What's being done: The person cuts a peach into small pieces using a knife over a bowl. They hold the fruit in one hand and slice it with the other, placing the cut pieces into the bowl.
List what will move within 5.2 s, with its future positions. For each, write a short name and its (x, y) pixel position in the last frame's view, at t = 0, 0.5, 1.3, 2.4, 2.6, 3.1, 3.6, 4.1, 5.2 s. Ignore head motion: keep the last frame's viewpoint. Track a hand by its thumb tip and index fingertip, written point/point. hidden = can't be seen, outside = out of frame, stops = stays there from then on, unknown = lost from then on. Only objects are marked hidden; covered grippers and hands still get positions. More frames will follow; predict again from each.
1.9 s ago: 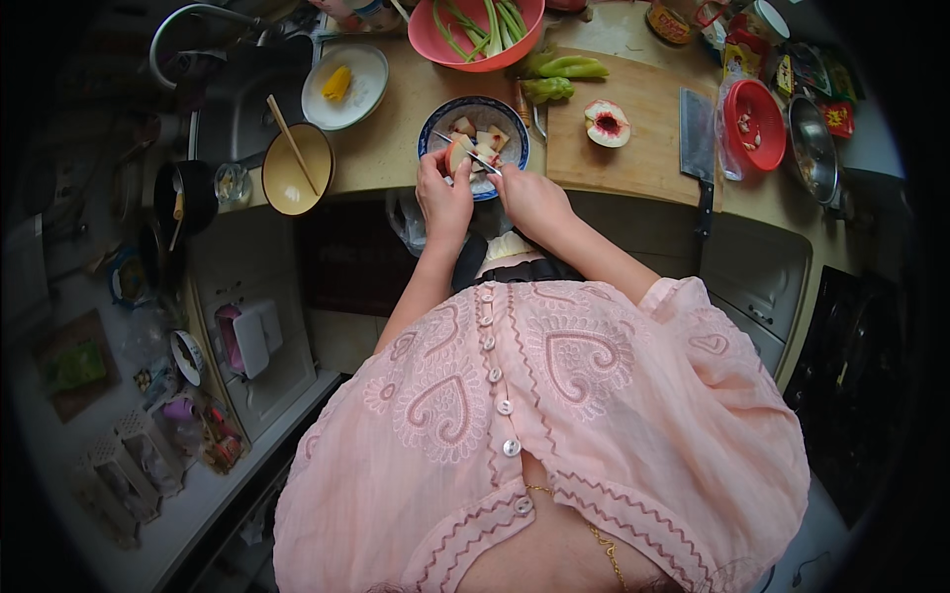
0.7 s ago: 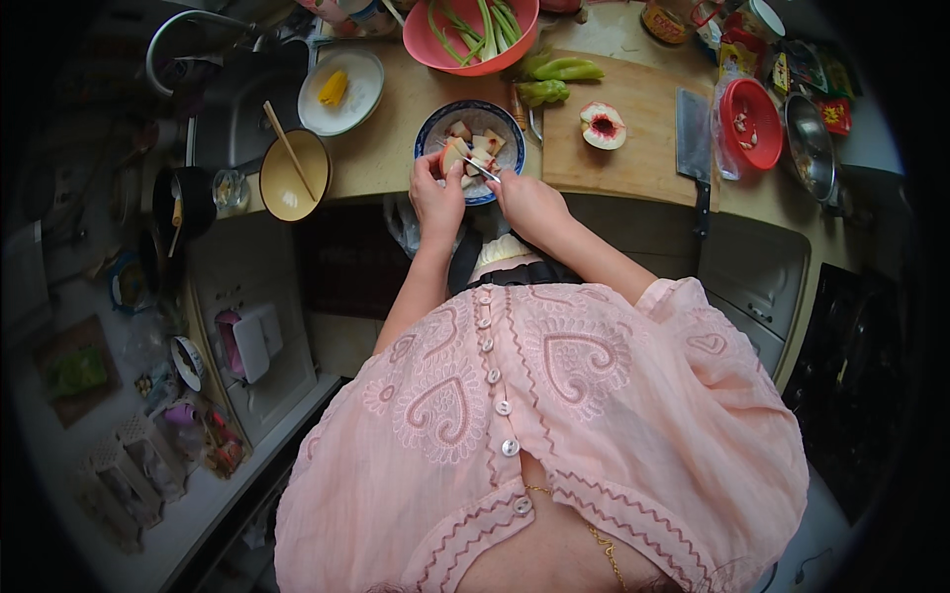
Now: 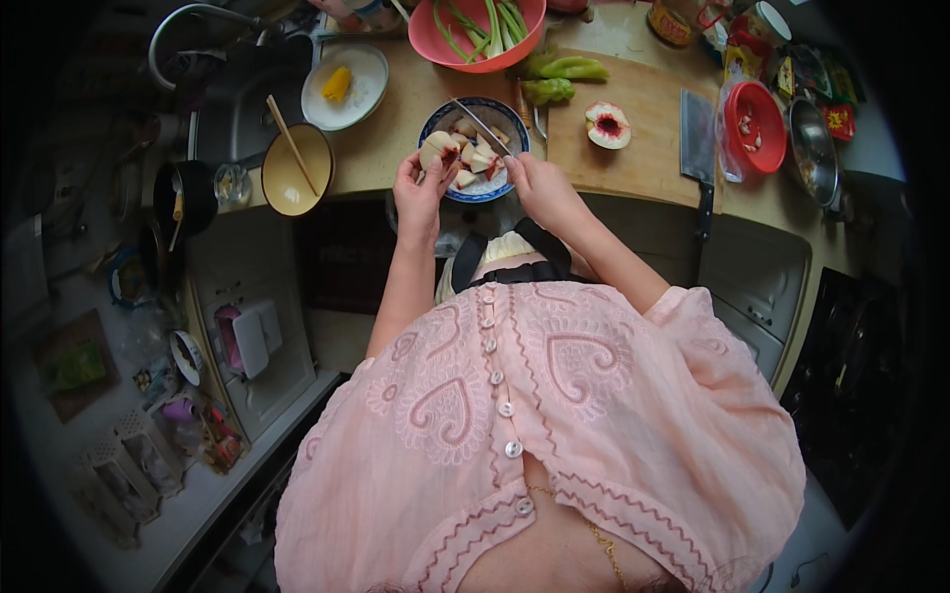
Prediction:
small steel paring knife: (491, 136) (479, 146) (482, 143) (491, 148) (491, 149) (492, 161) (490, 160) (492, 163) (480, 157)
peach section being sliced: (439, 150) (452, 150) (457, 149) (466, 150) (467, 151) (465, 153) (467, 154) (469, 155) (456, 156)
left hand: (436, 158)/(430, 152) (452, 159)/(449, 147) (453, 158)/(451, 145) (462, 161)/(463, 148) (465, 162)/(466, 149) (463, 160)/(465, 149) (466, 163)/(466, 152) (467, 163)/(466, 154) (455, 162)/(453, 156)
right hand: (507, 160)/(508, 168) (495, 165)/(498, 192) (498, 160)/(503, 186) (500, 163)/(501, 189) (501, 163)/(500, 191) (498, 167)/(500, 194) (499, 162)/(497, 189) (502, 161)/(497, 183) (500, 182)/(511, 178)

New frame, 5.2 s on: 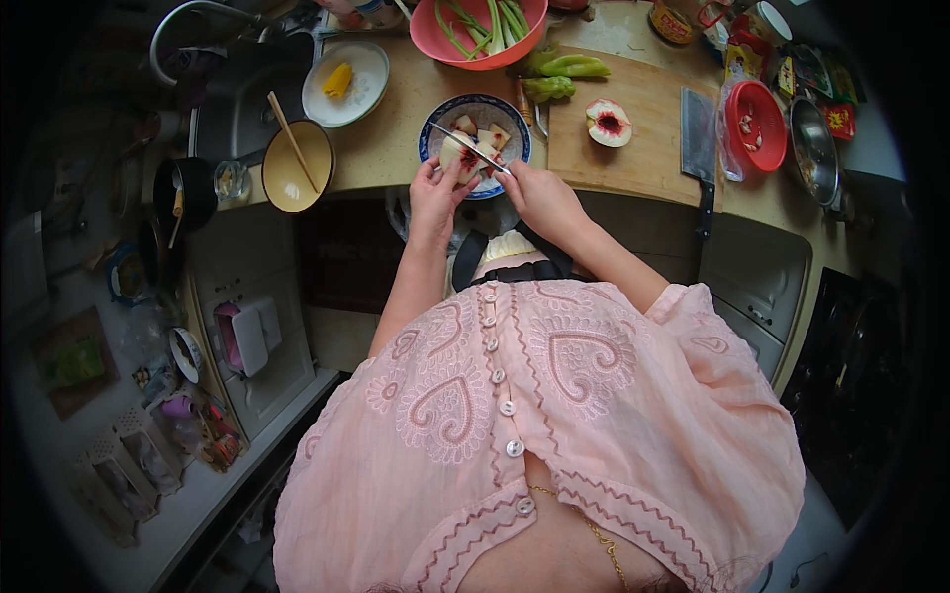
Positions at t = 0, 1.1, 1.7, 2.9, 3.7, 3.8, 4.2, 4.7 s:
small steel paring knife: (479, 153) (479, 156) (484, 159) (501, 162) (499, 163) (500, 163) (505, 169) (478, 151)
left hand: (454, 158)/(452, 152) (452, 156)/(452, 150) (436, 153)/(449, 147) (421, 146)/(428, 147) (428, 146)/(425, 146) (429, 145)/(425, 146) (435, 146)/(431, 147) (446, 150)/(437, 144)
right hand: (500, 178)/(511, 175) (501, 181)/(518, 180) (503, 180)/(520, 175) (524, 180)/(542, 178) (518, 184)/(534, 182) (517, 184)/(534, 183) (520, 182)/(536, 183) (499, 176)/(514, 176)

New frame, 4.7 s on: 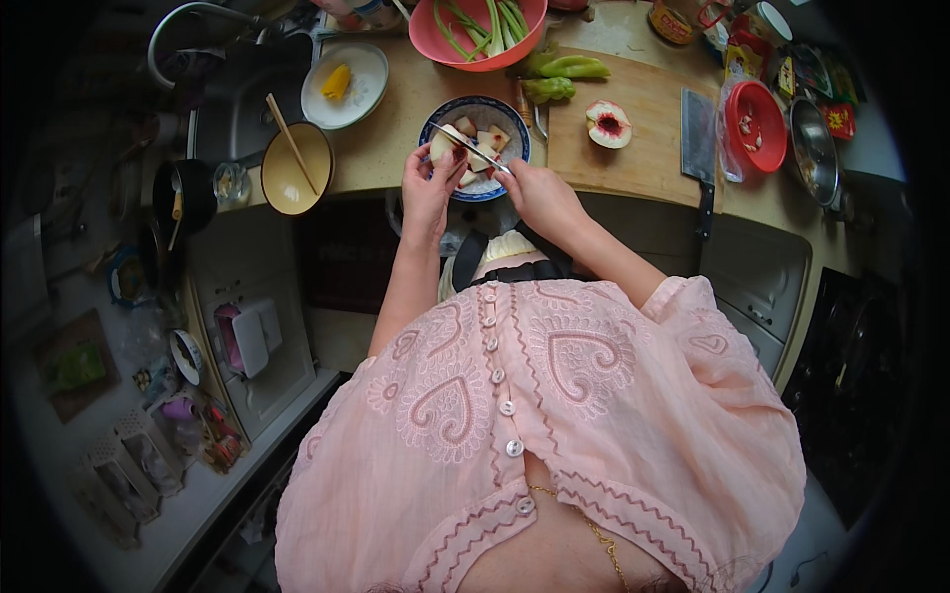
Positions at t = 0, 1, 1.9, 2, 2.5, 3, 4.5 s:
peach section being sliced: (445, 147) (452, 154) (455, 157) (457, 157) (461, 161) (456, 150) (456, 148)
left hand: (445, 152)/(437, 146) (462, 159)/(441, 147) (445, 149)/(456, 141) (435, 146)/(458, 140) (443, 155)/(456, 149) (457, 161)/(443, 146) (464, 156)/(439, 154)

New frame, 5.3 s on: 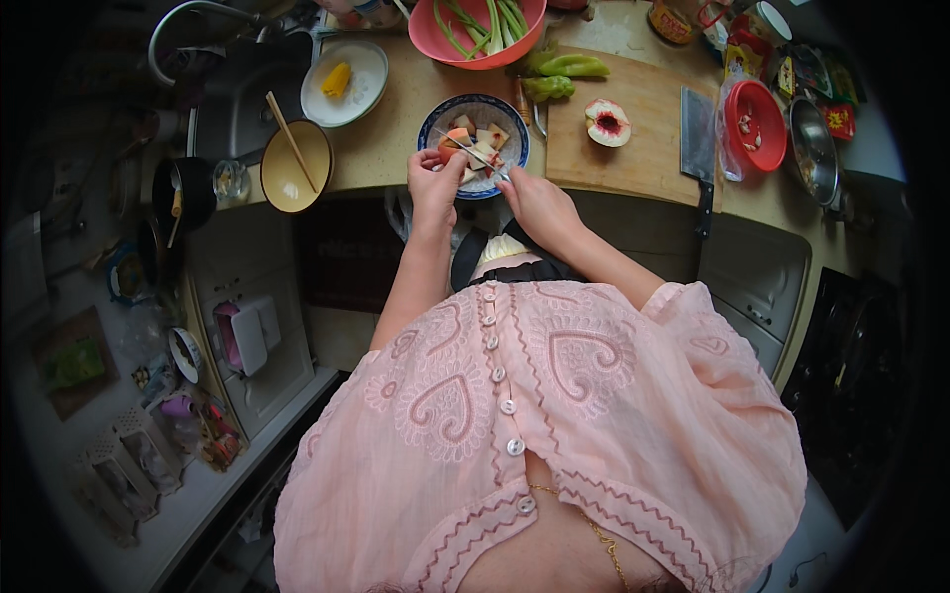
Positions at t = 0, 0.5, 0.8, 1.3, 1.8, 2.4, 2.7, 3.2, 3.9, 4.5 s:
left hand: (468, 153)/(441, 150) (452, 153)/(440, 151) (440, 153)/(439, 142) (456, 153)/(438, 141) (460, 154)/(439, 141) (456, 155)/(439, 138) (446, 148)/(442, 139) (439, 159)/(438, 147) (455, 156)/(439, 148) (461, 155)/(442, 147)

